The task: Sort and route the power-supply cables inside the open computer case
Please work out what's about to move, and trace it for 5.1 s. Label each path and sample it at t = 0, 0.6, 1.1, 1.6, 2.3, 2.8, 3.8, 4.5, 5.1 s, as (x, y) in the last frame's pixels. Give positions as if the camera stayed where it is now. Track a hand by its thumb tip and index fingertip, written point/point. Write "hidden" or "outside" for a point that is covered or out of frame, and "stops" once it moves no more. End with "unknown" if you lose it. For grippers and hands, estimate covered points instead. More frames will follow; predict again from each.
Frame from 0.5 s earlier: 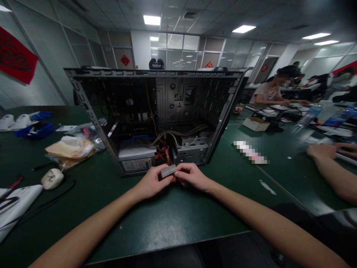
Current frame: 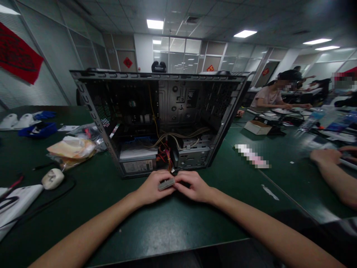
multicolored power cable bundle with white 24-pin connector: (166, 183) (184, 178) (172, 170) (130, 126) (132, 124) (132, 123) (128, 123) (140, 136) (140, 136)
left hand: (176, 188)/(175, 188) (174, 188)/(183, 183) (166, 176)/(171, 166) (169, 185)/(176, 184) (167, 187)/(174, 185) (168, 191)/(176, 188) unknown
right hand: (176, 185)/(173, 186) (183, 188)/(177, 178) (175, 179)/(168, 176) (130, 127)/(134, 128) (133, 124)/(136, 124) (132, 125)/(136, 125) (129, 124)/(130, 128) (177, 178)/(187, 187) (187, 156)/(187, 169)

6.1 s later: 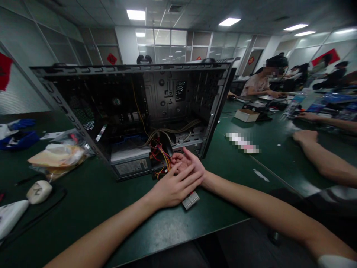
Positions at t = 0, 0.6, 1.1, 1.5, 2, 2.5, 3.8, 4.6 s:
multicolored power cable bundle with white 24-pin connector: (190, 199) (194, 202) (193, 206) (190, 206) (189, 207) (187, 206) (174, 168) (174, 165)
left hand: (190, 192)/(203, 182) (195, 191)/(203, 179) (195, 194)/(203, 182) (193, 196)/(202, 183) (193, 199)/(201, 185) (189, 201)/(198, 186) (173, 177)/(182, 167) (171, 170)/(174, 175)
right hand: (182, 146)/(173, 157) (174, 177)/(176, 166) (176, 176)/(176, 170) (171, 175)/(170, 170) (170, 176)/(168, 176) (169, 180)/(167, 182) (176, 175)/(178, 183) (174, 178)/(181, 182)

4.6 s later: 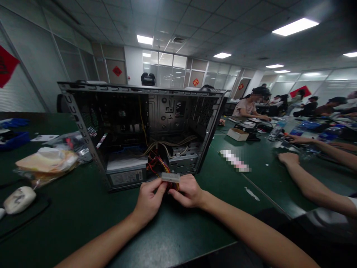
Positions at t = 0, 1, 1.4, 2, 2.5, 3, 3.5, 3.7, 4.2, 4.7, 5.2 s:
multicolored power cable bundle with white 24-pin connector: (171, 178) (168, 178) (167, 179) (168, 186) (168, 203) (170, 205) (167, 195) (166, 200) (160, 191) (164, 190) (162, 188)
left hand: (167, 183)/(170, 189) (168, 186)/(174, 177) (168, 187)/(175, 179) (170, 191)/(173, 182) (177, 203)/(179, 187) (177, 204)/(179, 191) (178, 199)/(177, 188) (177, 202)/(177, 190) (172, 190)/(175, 187) (173, 195)/(172, 188) (165, 192)/(167, 196)
right hand: (169, 192)/(176, 197) (172, 185)/(175, 193) (172, 188)/(176, 194) (173, 191)/(172, 194) (180, 204)/(162, 201) (165, 220)/(161, 208) (164, 214)/(169, 205) (167, 205)/(161, 202) (165, 203)/(167, 200) (172, 197)/(171, 192) (166, 214)/(172, 207)

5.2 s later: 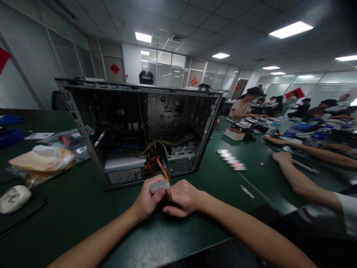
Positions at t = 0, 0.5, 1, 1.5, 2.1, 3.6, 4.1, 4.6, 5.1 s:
multicolored power cable bundle with white 24-pin connector: (161, 186) (158, 181) (163, 185) (152, 156) (117, 131) (116, 131) (129, 144) (129, 144) (137, 152)
left hand: (164, 190)/(165, 194) (162, 182)/(165, 182) (159, 178)/(161, 184) (156, 175)/(161, 185) (163, 182)/(163, 197) (156, 177)/(158, 174) (141, 158)/(148, 151) (131, 148)/(137, 154) (140, 161)/(155, 179)
right hand: (164, 212)/(170, 205) (167, 192)/(167, 189) (162, 196)/(166, 193) (158, 167)/(161, 169) (118, 132)/(125, 134) (115, 130)/(123, 134) (163, 178)/(170, 177) (172, 191)/(175, 191) (171, 190)/(173, 191)

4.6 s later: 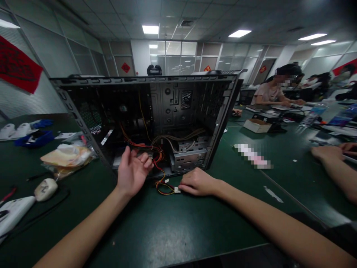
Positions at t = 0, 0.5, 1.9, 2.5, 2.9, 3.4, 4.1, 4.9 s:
multicolored power cable bundle with white 24-pin connector: (133, 143) (138, 149) (177, 182) (178, 180) (177, 179) (175, 180) stops
left hand: (133, 146)/(140, 152) (142, 159)/(159, 177) (176, 187)/(179, 189) (176, 183)/(177, 186) (175, 183)/(176, 184) (175, 184)/(176, 189) (176, 186)/(176, 190) (176, 188)/(174, 192)
right hand: (179, 189)/(183, 189) (178, 187)/(181, 188) (177, 176)/(180, 182) (177, 171)/(180, 179) (176, 172)/(178, 179) (175, 175)/(177, 182) stops

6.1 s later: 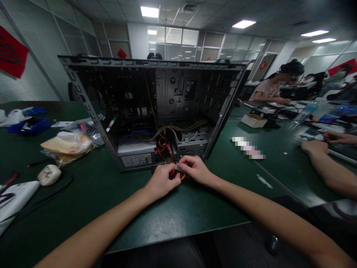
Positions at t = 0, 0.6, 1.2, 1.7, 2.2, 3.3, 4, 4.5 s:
left hand: (179, 175)/(177, 179) (181, 175)/(179, 179) (183, 176)/(181, 182) (180, 171)/(183, 172) (180, 172)/(178, 165) (180, 172)/(183, 166) (179, 173)/(182, 163) (176, 170)/(177, 171)
right hand: (177, 165)/(180, 170) (177, 166)/(179, 170) (177, 166)/(180, 170) (178, 181)/(172, 168) (173, 179)/(170, 172) (174, 175)/(171, 173) (175, 174)/(172, 168) (176, 173)/(172, 166)

